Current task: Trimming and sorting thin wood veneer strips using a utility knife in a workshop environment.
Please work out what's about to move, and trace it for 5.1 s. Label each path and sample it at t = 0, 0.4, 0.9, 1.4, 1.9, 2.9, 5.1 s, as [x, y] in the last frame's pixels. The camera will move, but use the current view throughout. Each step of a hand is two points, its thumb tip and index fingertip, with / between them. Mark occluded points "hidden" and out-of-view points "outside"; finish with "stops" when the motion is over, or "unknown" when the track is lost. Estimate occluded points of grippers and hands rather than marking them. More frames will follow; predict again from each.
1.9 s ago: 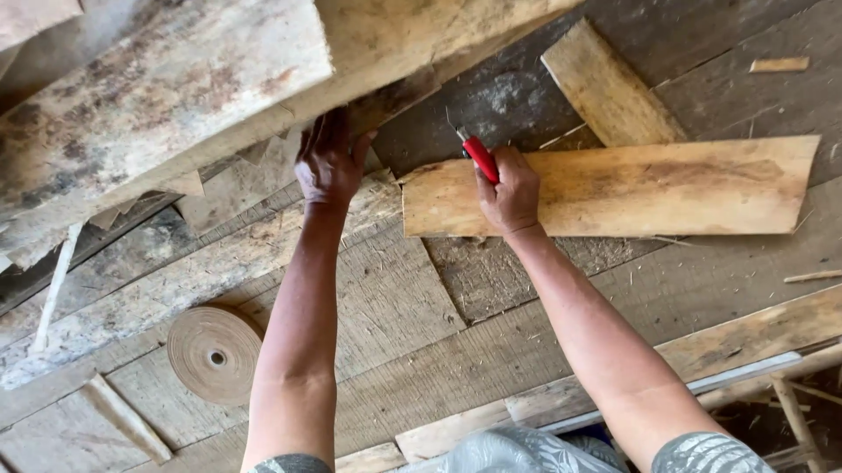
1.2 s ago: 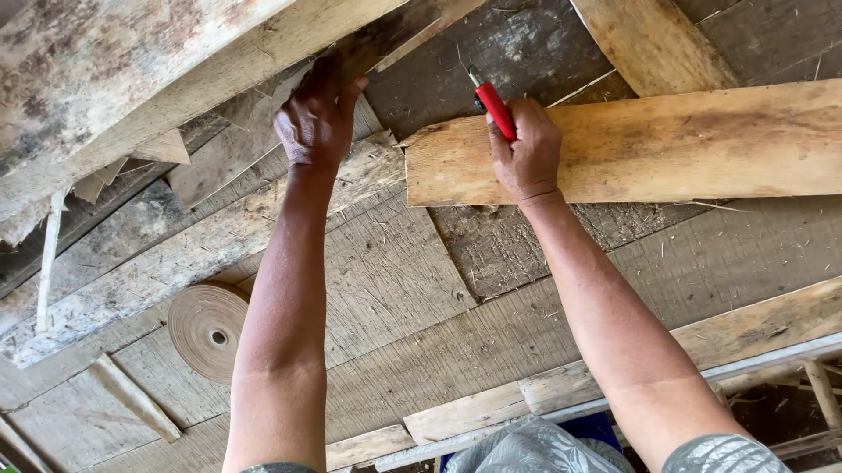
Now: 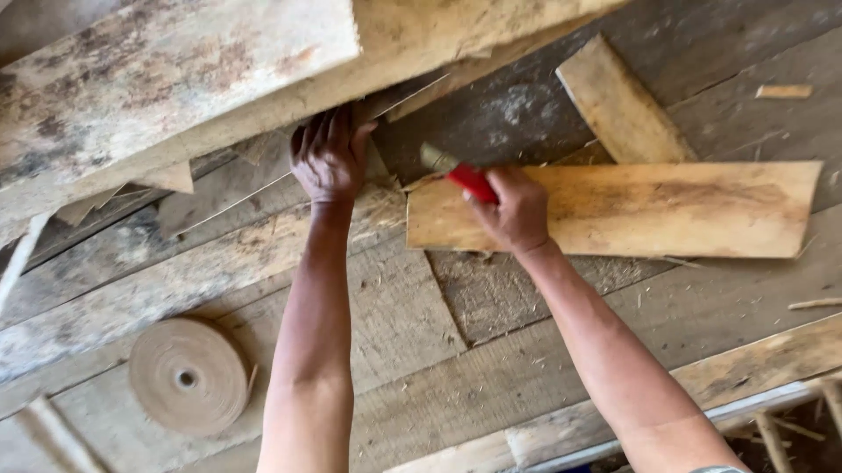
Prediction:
red utility knife: [467, 180] [459, 202] stops
long grey-brown veneer strip: [287, 160] [283, 158] [283, 161] [281, 154] [274, 153] [264, 156] hidden
small grey veneer scrap: hidden hidden hidden hidden [437, 59] [447, 64] [514, 441]
left hand: [378, 124]/[348, 108] [376, 124]/[338, 120] [369, 117]/[338, 125] [369, 115]/[337, 102] [366, 113]/[330, 96] [361, 127]/[341, 120] unknown
right hand: [473, 190]/[480, 178] [448, 146]/[440, 110] [430, 118]/[437, 80] [398, 119]/[445, 80] [375, 108]/[416, 90] [442, 84]/[447, 65] [509, 427]/[499, 406]

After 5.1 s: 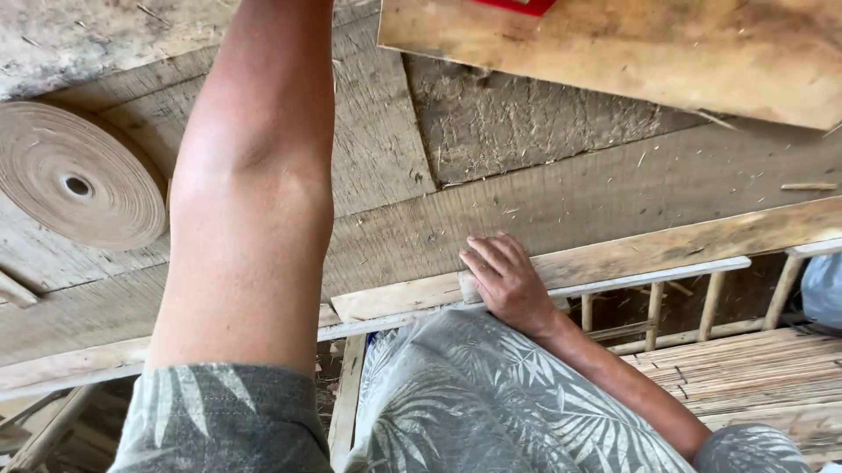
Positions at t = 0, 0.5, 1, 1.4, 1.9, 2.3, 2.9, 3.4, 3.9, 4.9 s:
red utility knife: [516, 4] [516, 4] [516, 4] [482, 5] outside outside outside outside outside outside
right hand: [467, 273]/[461, 254] [458, 281]/[453, 270] [512, 148]/[517, 116] [489, 19]/outside outside outside outside outside outside outside

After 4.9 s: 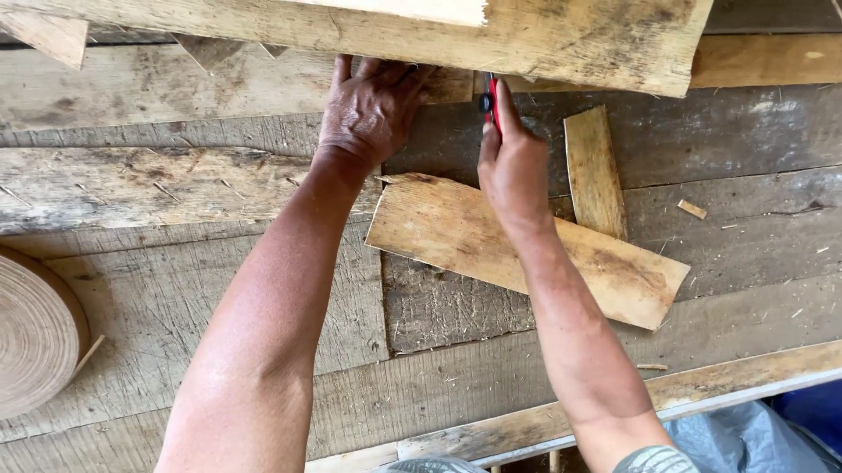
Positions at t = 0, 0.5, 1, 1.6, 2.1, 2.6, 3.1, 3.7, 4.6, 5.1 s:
red utility knife: [491, 101] [484, 90] [478, 131] [495, 93] [486, 86] [478, 118] [496, 123] [486, 92] [488, 88] [482, 84]
right hand: [486, 129]/[504, 86] [483, 109]/[490, 72] [481, 164]/[493, 120] [491, 109]/[501, 73] [494, 106]/[486, 75] [483, 152]/[491, 108] [497, 147]/[508, 110] [486, 110]/[496, 70] [486, 104]/[485, 74] [489, 111]/[490, 74]

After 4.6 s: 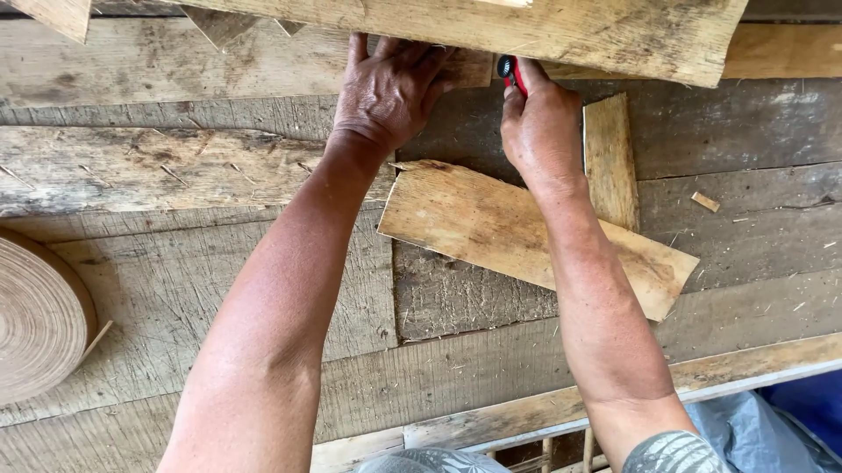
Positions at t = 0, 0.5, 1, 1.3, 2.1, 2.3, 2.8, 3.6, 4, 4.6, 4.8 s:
red utility knife: [512, 72] [504, 68] [501, 100] [501, 135] [516, 107] [515, 108] [511, 125] [510, 95] [503, 107] [524, 126] [514, 89]
long grey-brown veneer strip: [239, 66] [249, 65] [257, 63] [248, 68] [275, 77] [274, 74] [281, 72] [272, 71] [275, 68] [264, 68] [257, 66]
left hand: [454, 82]/[447, 47] [453, 80]/[447, 47] [456, 81]/[451, 42] [452, 80]/[446, 48] [451, 89]/[441, 83] [450, 89]/[438, 84] [451, 87]/[427, 93] [449, 86]/[426, 93] [452, 82]/[449, 76] [450, 84]/[438, 80] [449, 82]/[447, 76]
right hand: [510, 89]/[510, 57] [510, 96]/[514, 58] [503, 133]/[512, 88] [505, 159]/[516, 118] [515, 141]/[520, 91] [509, 146]/[516, 93] [501, 159]/[516, 112] [501, 130]/[520, 79] [500, 144]/[510, 96] [517, 155]/[537, 112] [509, 111]/[524, 70]

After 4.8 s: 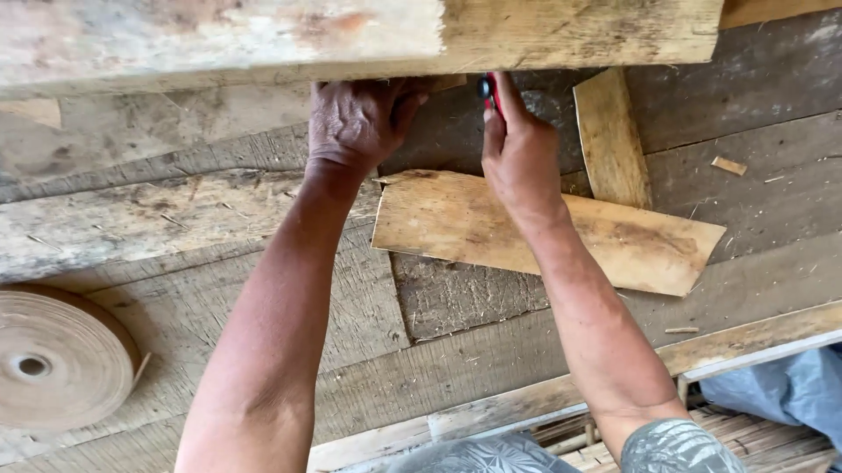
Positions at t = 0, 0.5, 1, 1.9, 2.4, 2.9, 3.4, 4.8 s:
red utility knife: [489, 92] [473, 87] [456, 86] [481, 154] [524, 180] [552, 204] stops
long grey-brown veneer strip: [230, 112] [229, 111] [214, 109] [219, 109] [201, 97] [166, 104] [167, 105] [235, 123]
left hand: [423, 91]/[422, 83] [421, 92]/[405, 88] [418, 89]/[410, 80] [423, 93]/[414, 75] [366, 72]/[364, 87] [353, 63]/[356, 64] [347, 67]/[346, 55] [319, 148]/[280, 105]
right hand: [489, 113]/[499, 69] [488, 92]/[490, 73] [483, 93]/[489, 59] [500, 176]/[500, 119] [502, 182]/[503, 158] [413, 94]/[415, 90] [404, 89]/[406, 95] [534, 322]/[541, 331]

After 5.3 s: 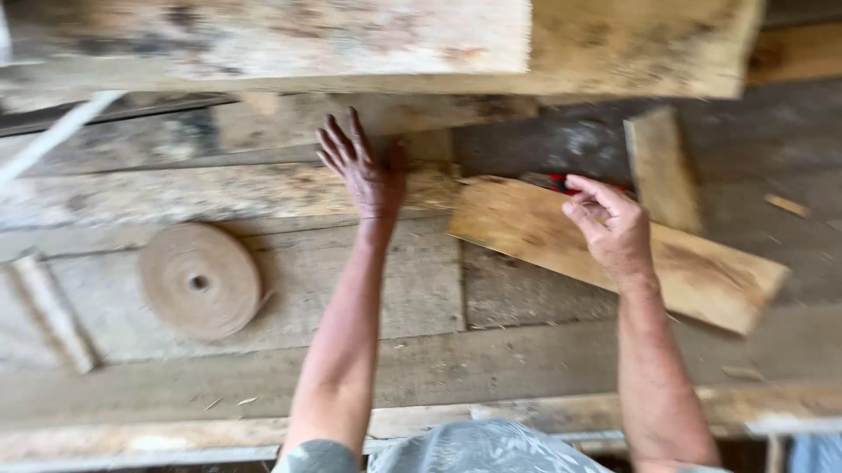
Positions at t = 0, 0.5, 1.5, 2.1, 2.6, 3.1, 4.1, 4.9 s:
red utility knife: [568, 184] [568, 184] [568, 184] [568, 184] [568, 184] [568, 184] [692, 325] [760, 330]
long grey-brown veneer strip: [375, 118] [393, 109] [402, 108] [387, 114] [379, 114] [384, 110] stops
left hand: [402, 142]/[349, 111] [365, 137]/[278, 132] [301, 123]/[229, 141] [306, 124]/[233, 135] [305, 126]/[233, 136] [408, 159]/[344, 140] [495, 262]/[421, 208] [443, 404]/[416, 368]
right hand: [572, 205]/[579, 174] [537, 148]/[541, 121] [532, 113]/[535, 98] [540, 118]/[538, 98] [543, 121]/[535, 101] [583, 137]/[573, 104] [648, 310]/[664, 314] [696, 301]/[750, 305]

